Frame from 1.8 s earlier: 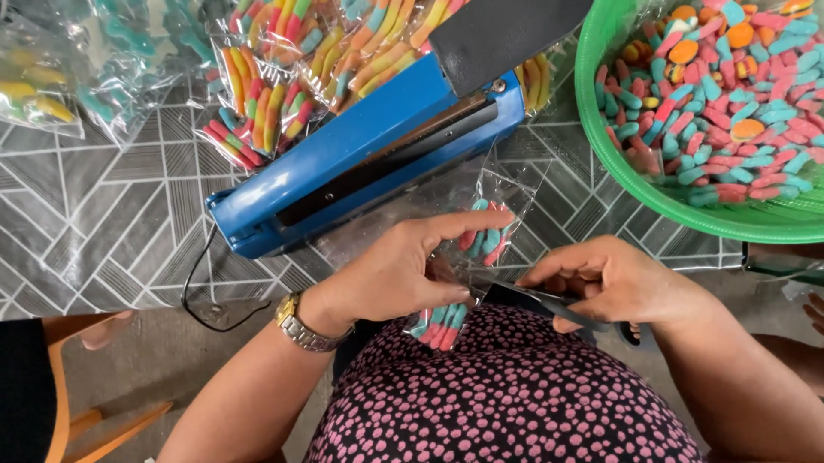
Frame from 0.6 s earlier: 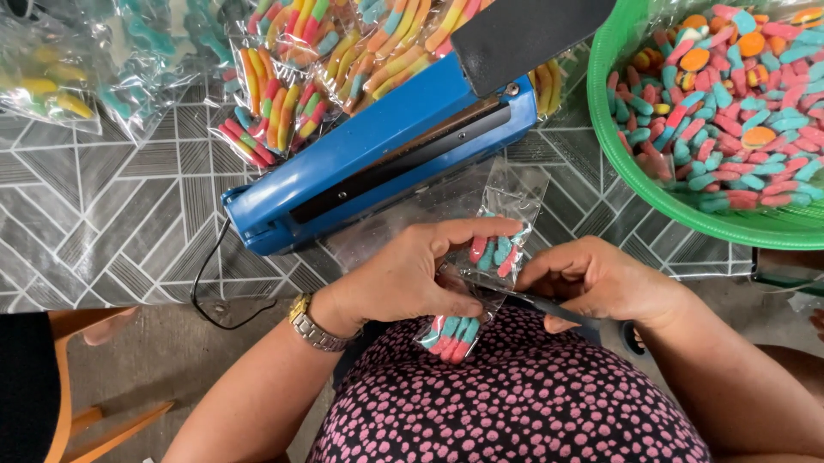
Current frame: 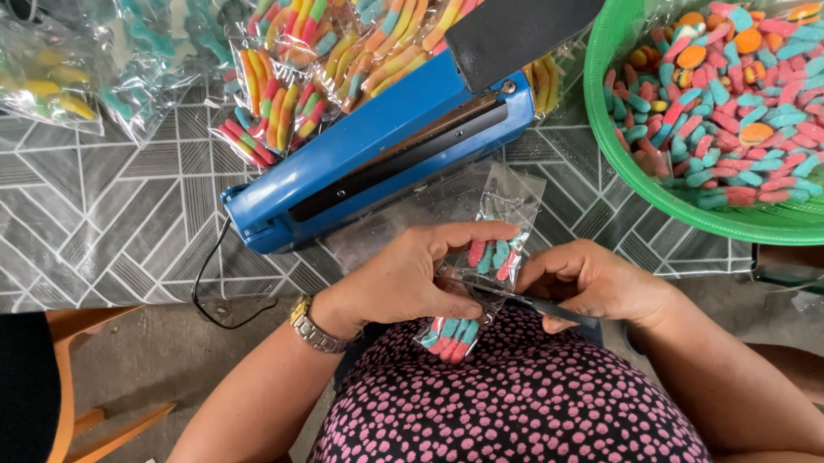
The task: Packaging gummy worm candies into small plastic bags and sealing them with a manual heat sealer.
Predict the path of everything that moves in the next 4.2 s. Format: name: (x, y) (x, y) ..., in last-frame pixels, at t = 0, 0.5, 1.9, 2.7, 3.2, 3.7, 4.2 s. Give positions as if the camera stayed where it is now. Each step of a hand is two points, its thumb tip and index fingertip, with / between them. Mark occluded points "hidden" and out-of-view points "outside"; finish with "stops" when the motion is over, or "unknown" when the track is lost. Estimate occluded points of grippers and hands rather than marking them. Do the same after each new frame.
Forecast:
black-handled scissors: (556, 310) (550, 307) (596, 202) stops
clear packet of pink and blue gummies: (496, 247) (497, 246) (521, 227) (508, 274) hidden hidden hidden
clear packet of pink and blue gummies: (453, 334) (452, 333) (519, 281) (533, 310) hidden hidden hidden
left hand: (486, 309)/(521, 231) (480, 314)/(518, 229) (498, 298)/(553, 253) (467, 233)/(477, 210) (433, 270)/(440, 260) (427, 276)/(439, 267) (426, 252)/(438, 230)
right hand: (545, 328)/(516, 299) (534, 326)/(499, 287) (529, 232)/(503, 222) (508, 273)/(491, 248) outside (605, 215)/(604, 191) (523, 243)/(522, 235)

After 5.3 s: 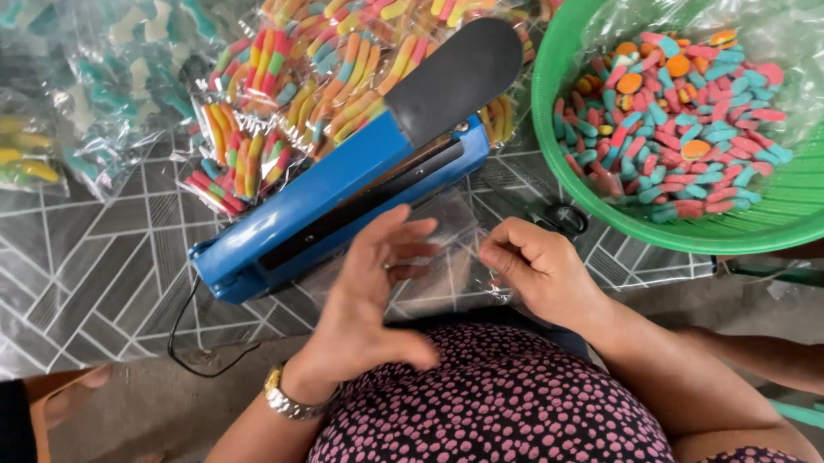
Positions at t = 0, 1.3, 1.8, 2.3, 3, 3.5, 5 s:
small clear plastic bag: (457, 274) (454, 283) (442, 285) (443, 285) (448, 277) (461, 295) (452, 296)
pink and blue gummy worm: hidden hidden hidden (672, 93) (564, 191) (496, 274) (462, 295)
left hand: (422, 356)/(407, 210) (444, 283)/(442, 291) (431, 291)/(436, 286) (430, 288)/(434, 286) (432, 271)/(442, 271) (447, 291)/(457, 285) (451, 313)/(450, 277)
right hand: (484, 251)/(488, 263) (462, 287)/(479, 280) (656, 148)/(605, 119) (701, 103)/(703, 83) (597, 192)/(589, 187) (521, 265)/(508, 263) (612, 133)/(603, 124)

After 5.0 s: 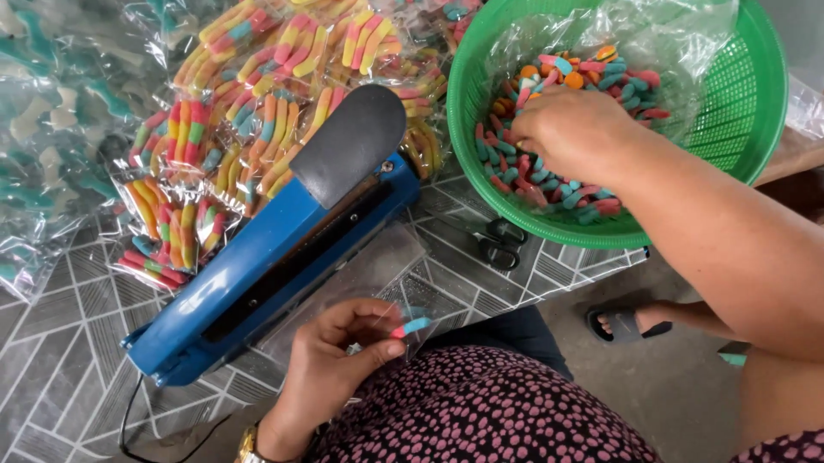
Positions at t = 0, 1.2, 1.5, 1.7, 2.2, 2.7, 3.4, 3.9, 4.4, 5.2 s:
small clear plastic bag: (402, 331) (401, 312) (394, 311) (399, 312) (417, 327) (419, 325) (416, 327) (420, 337) (397, 330) (398, 315)
pink and blue gummy worm: (411, 328) (410, 305) (402, 304) (408, 306) (430, 321) (432, 324) hidden hidden (411, 328) (411, 313)
yellow and pink gummy worm: hidden (439, 257) (423, 267) (414, 272) (425, 311) (415, 317) (416, 322) (414, 337) (394, 330) (393, 314)
left hand: (403, 348)/(397, 312) (402, 329)/(391, 283) (397, 329)/(381, 285) (404, 332)/(387, 286) (419, 346)/(410, 303) (419, 342)/(415, 311) (419, 343)/(414, 311) (429, 353)/(431, 323) (396, 347)/(398, 321) (396, 331)/(395, 303)
right hand: (524, 147)/(516, 140) (473, 254)/(463, 235) (460, 260)/(447, 243) (447, 267)/(434, 253) (453, 304)/(452, 304) (437, 309)/(435, 304) (427, 328)/(428, 297) (429, 334)/(425, 332) (548, 172)/(521, 135) (565, 159)/(527, 132)

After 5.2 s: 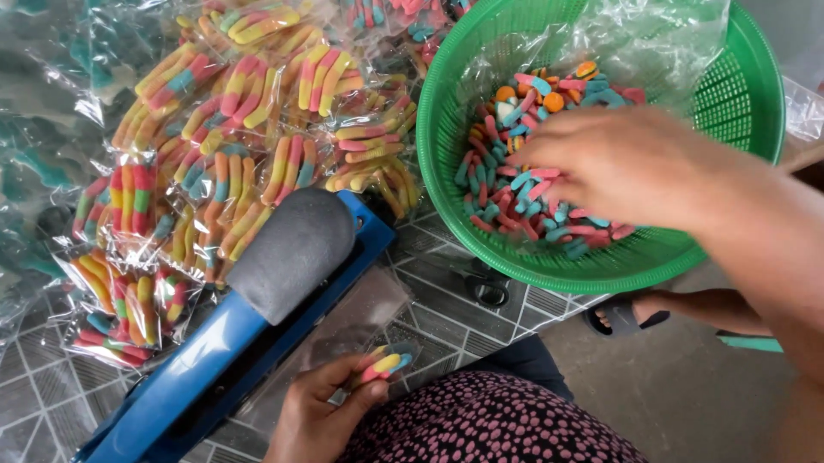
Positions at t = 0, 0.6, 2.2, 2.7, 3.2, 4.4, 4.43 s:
small clear plastic bag: (384, 368) (383, 368) outside outside hidden outside outside
pink and blue gummy worm: (398, 364) (397, 366) outside outside hidden (27, 429) (27, 429)
yellow and pink gummy worm: (379, 368) (379, 369) hidden outside hidden (8, 444) (8, 444)
left hand: (383, 388)/(380, 354) (385, 387)/(385, 350) outside outside outside (344, 381)/(348, 364) (345, 380)/(348, 363)
right hand: (548, 195)/(506, 166) (611, 162)/(580, 132) (618, 201)/(594, 161) unknown

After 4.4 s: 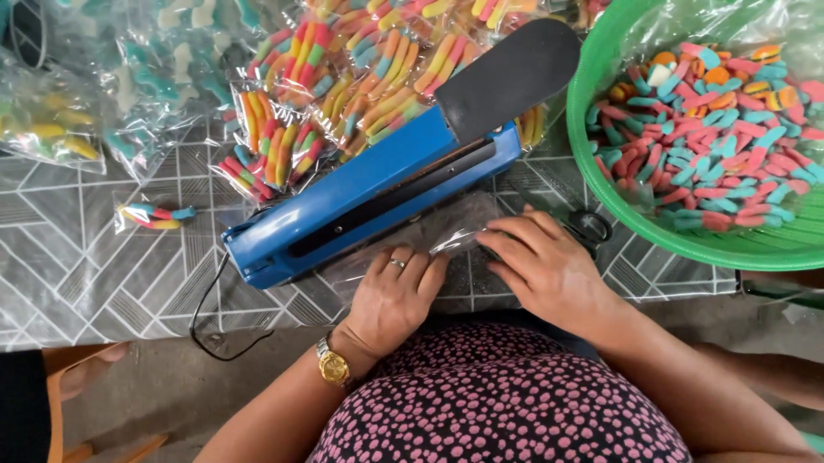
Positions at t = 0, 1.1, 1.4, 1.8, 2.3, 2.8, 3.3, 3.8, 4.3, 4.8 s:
small clear plastic bag: (451, 242) (484, 252) (471, 274) (462, 261) (452, 281) (480, 312) (479, 289) (471, 297) (476, 311) (480, 314)
left hand: (439, 269)/(444, 257) (464, 263)/(461, 257) (462, 292)/(460, 303) (453, 283)/(450, 304) (405, 304)/(397, 285) (473, 317)/(471, 319) (468, 295)/(469, 295) (450, 298)/(460, 292) (455, 310)/(465, 307) (461, 312)/(468, 307)
right hand: (485, 260)/(477, 240) (518, 239)/(521, 233) (515, 237)/(520, 248) (568, 224)/(512, 234) (506, 262)/(507, 272) (486, 314)/(507, 301) (489, 280)/(516, 284) (759, 136)/(764, 126) (765, 148)/(774, 117) (710, 170)/(735, 137)

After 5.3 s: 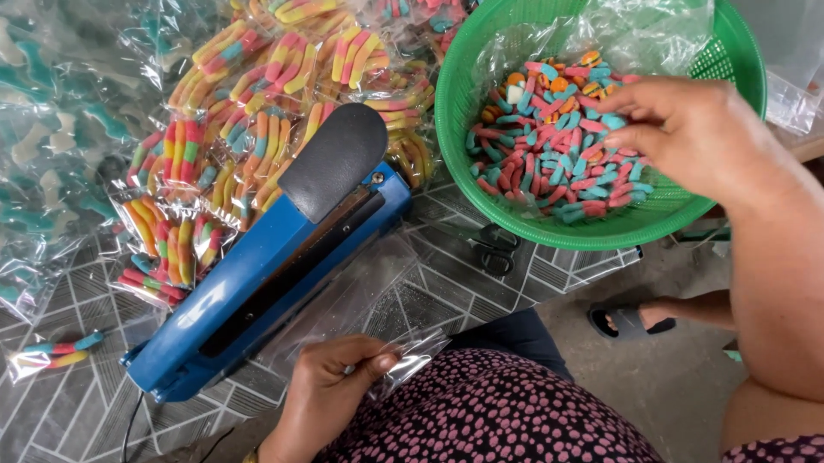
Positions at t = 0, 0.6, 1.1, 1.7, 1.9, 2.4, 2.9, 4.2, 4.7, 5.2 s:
right hand: (610, 146)/(599, 110) (625, 181)/(569, 150) (594, 153)/(584, 119) (611, 119)/(607, 88) (628, 133)/(628, 107) (619, 145)/(613, 127) (608, 143)/(616, 123) (572, 156)/(580, 134) (590, 148)/(587, 126) (609, 162)/(588, 144)

